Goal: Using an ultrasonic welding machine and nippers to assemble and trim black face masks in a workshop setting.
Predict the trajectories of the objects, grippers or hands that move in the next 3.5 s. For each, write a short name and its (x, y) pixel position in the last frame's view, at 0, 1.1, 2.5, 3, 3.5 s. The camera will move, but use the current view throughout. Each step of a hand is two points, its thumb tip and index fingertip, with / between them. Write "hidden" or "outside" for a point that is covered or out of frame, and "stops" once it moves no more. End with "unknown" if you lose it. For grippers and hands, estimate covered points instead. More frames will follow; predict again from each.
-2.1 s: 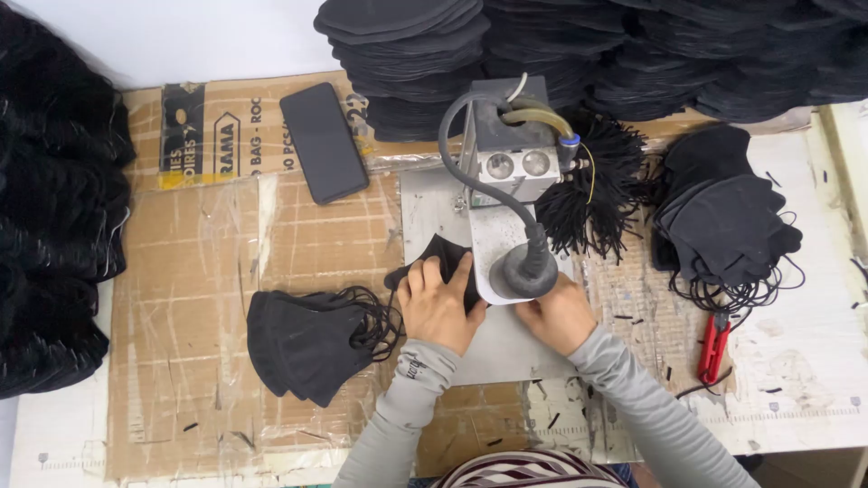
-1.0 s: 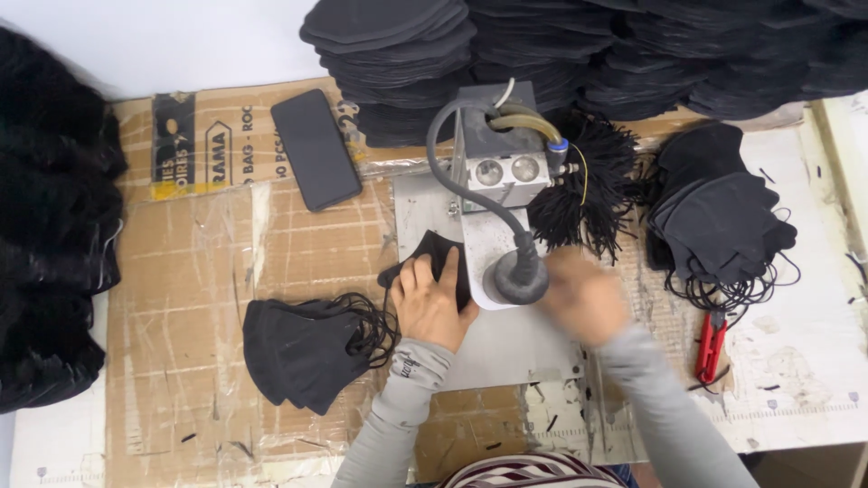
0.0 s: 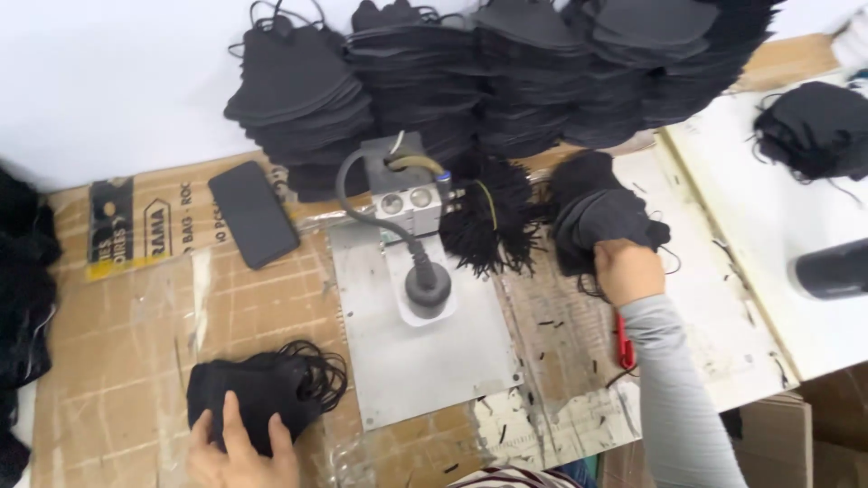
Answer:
black face mask: (613, 226) (477, 375) (397, 342) (395, 341) (384, 319)
left hand: (278, 419)/(232, 397) (450, 410)/(451, 393) (434, 368)/(414, 326) (433, 369)/(414, 326) (424, 344)/(401, 305)
right hand: (597, 249)/(599, 247) (504, 393)/(514, 379) (457, 322)/(455, 306) (461, 325)/(459, 309) (466, 329)/(464, 313)

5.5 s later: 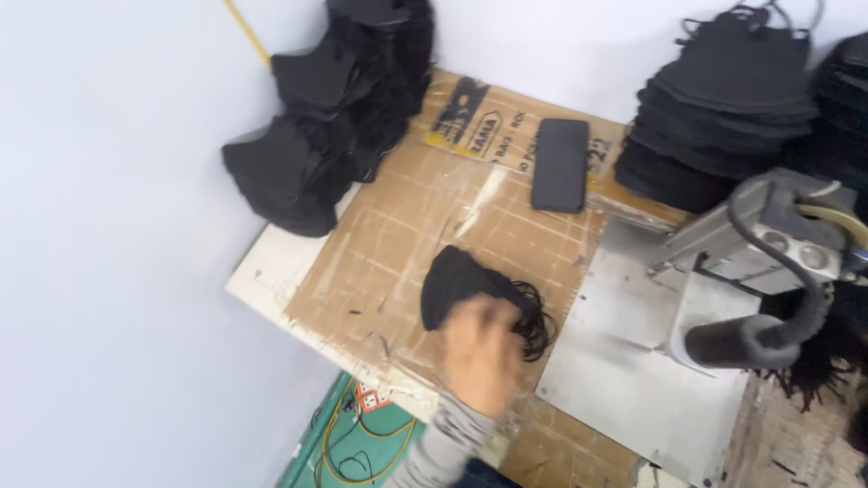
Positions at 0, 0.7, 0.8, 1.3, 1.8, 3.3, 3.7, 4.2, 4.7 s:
black face mask: (468, 287) (459, 326) stops
black face mask: hidden (676, 403) (671, 410) (622, 374) (600, 344) (588, 309) (590, 306) stops
left hand: (517, 346)/(511, 311) (610, 424)/(627, 415) (594, 419)/(615, 410) (604, 409)/(597, 371) (607, 391)/(614, 347) (603, 358)/(601, 312) stops
right hand: (796, 434)/(807, 424) (669, 448)/(678, 423) (697, 431)/(695, 416) (712, 330)/(714, 319) (648, 366)/(651, 355) (644, 374)/(647, 363) (661, 383)/(661, 372) (649, 379)/(655, 361) (656, 381)/(659, 364)

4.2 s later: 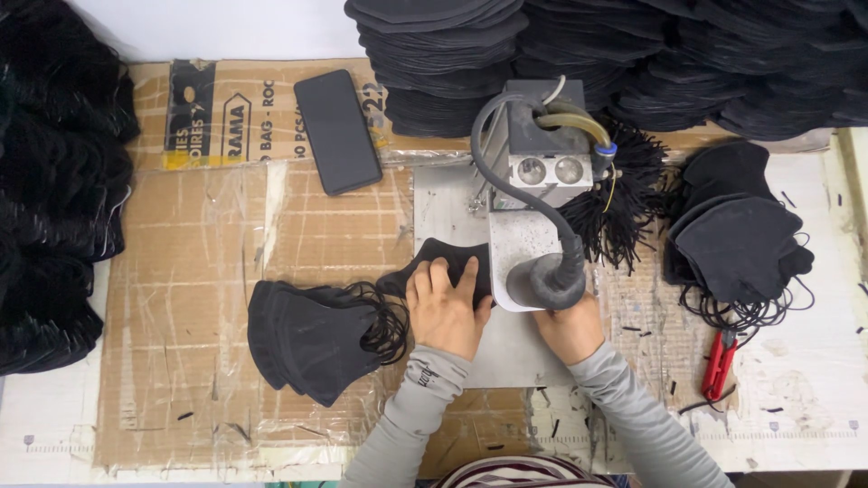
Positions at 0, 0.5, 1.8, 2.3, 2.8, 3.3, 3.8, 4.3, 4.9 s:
black face mask: (445, 270) (444, 267) (346, 277) stops
black face mask: (742, 247) (742, 247) (633, 307) (507, 338) (472, 308) (464, 304) (461, 299) (457, 269) (455, 263)
left hand: (489, 302)/(473, 258) (490, 298)/(472, 255) (457, 371)/(447, 334) (474, 380)/(482, 364) (496, 328)/(495, 294) (506, 334)/(495, 285) (501, 328)/(490, 280) (497, 302)/(482, 256) (494, 296)/(480, 249)
right hand: (536, 301)/(535, 283) (541, 301)/(539, 286) (623, 353)/(630, 340) (581, 278)/(582, 269) (611, 263)/(607, 256) (530, 292)/(528, 279) (536, 294)/(535, 280) (535, 300)/(536, 283) (529, 292)/(531, 279)

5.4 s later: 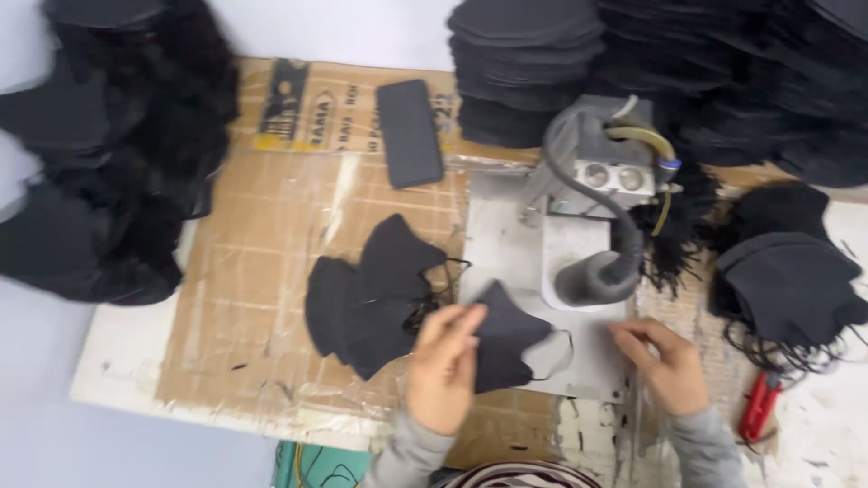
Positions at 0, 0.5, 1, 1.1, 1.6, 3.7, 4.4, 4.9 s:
black face mask: (396, 258) (396, 258) (396, 258) (396, 258) (427, 237) hidden hidden hidden
black face mask: (499, 339) (385, 333) (369, 338) (369, 330) (389, 313) (376, 293) stops
black face mask: (793, 287) (793, 287) (793, 287) (793, 287) hidden (817, 300) (603, 382) (554, 360)
small stack of black masks: (364, 319) (364, 319) (364, 319) (364, 319) (403, 305) (370, 293) stops
left hand: (468, 343)/(483, 309) (382, 338)/(396, 313) (349, 326)/(347, 301) (351, 320)/(349, 295) (403, 316)/(346, 271) (438, 339)/(426, 316) (602, 429)/(592, 377) (526, 389)/(534, 372)
right hand: (620, 341)/(616, 329) (617, 366)/(615, 348) (499, 336)/(485, 310) (502, 322)/(486, 303) (438, 227)/(455, 198) (757, 319)/(816, 299) (615, 404)/(628, 395) (664, 298)/(653, 283)

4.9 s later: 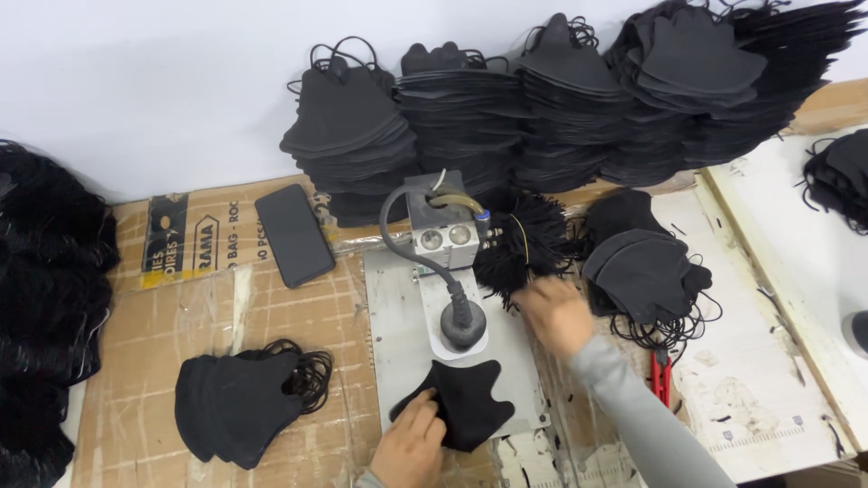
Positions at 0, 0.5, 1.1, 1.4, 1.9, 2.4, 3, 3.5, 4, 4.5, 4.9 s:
black face mask: (458, 401) (416, 372) (409, 370) (407, 367) (398, 346) (397, 342) (398, 341) (414, 392) (249, 378) (248, 405) (248, 405)
black face mask: (648, 277) (648, 277) (648, 277) (648, 277) (648, 277) (648, 277) (648, 277) (641, 267) (669, 263) (502, 410) (486, 416)
left hand: (439, 439)/(440, 420) (450, 396)/(445, 354) (455, 395)/(441, 353) (452, 392)/(437, 351) (447, 372)/(430, 332) (447, 368)/(429, 327) (446, 365)/(427, 324) (397, 411)/(398, 377) (256, 398)/(217, 370) (451, 431)/(444, 424) (454, 437)/(448, 428)
right hand: (528, 313)/(515, 303) (503, 347)/(498, 338) (478, 355)/(474, 338) (471, 354)/(470, 338) (494, 382)/(482, 373) (484, 361)/(481, 344) (483, 355)/(481, 344) (619, 304)/(650, 278) (667, 299)/(675, 293) (524, 433)/(536, 421) (523, 431)/(525, 418)

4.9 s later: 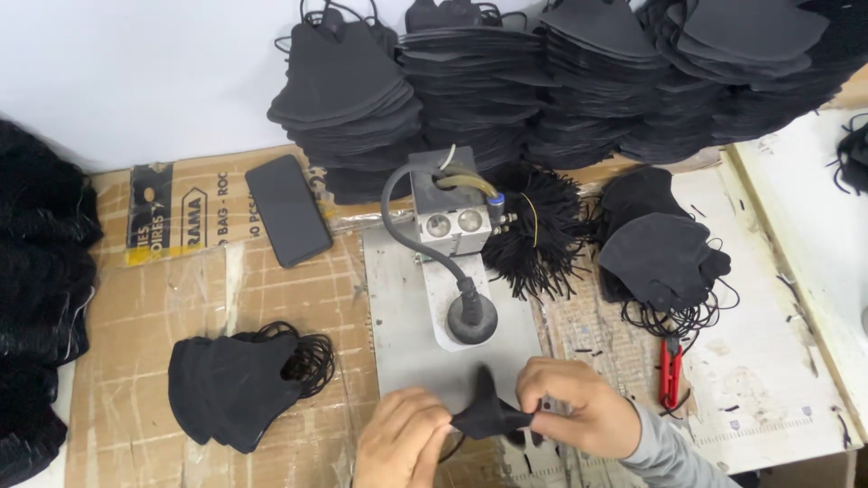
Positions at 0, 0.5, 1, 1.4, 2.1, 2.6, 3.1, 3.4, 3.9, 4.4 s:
black face mask: (488, 411) (418, 376) (464, 389) (451, 385) (423, 371) (408, 360) (398, 348) (394, 331) (391, 329) (382, 326)
bundle of black ear loops: (536, 233) (529, 243) (537, 261) stops
left hand: (453, 428)/(447, 420) (417, 409)/(415, 406) (450, 411)/(443, 404) (435, 429)/(435, 413) (458, 391)/(447, 350) (449, 385)/(439, 343) (444, 371)/(430, 330) (444, 358)/(428, 317) (443, 354)/(426, 314) (428, 354)/(412, 314)
right hand: (526, 425)/(528, 412) (502, 241)/(505, 199) (480, 438)/(483, 379) (508, 347)/(494, 333) (503, 356)/(498, 345) (477, 339)/(473, 321) (499, 363)/(491, 351) (492, 355)/(489, 337) (496, 340)/(490, 328) (485, 348)/(485, 336)

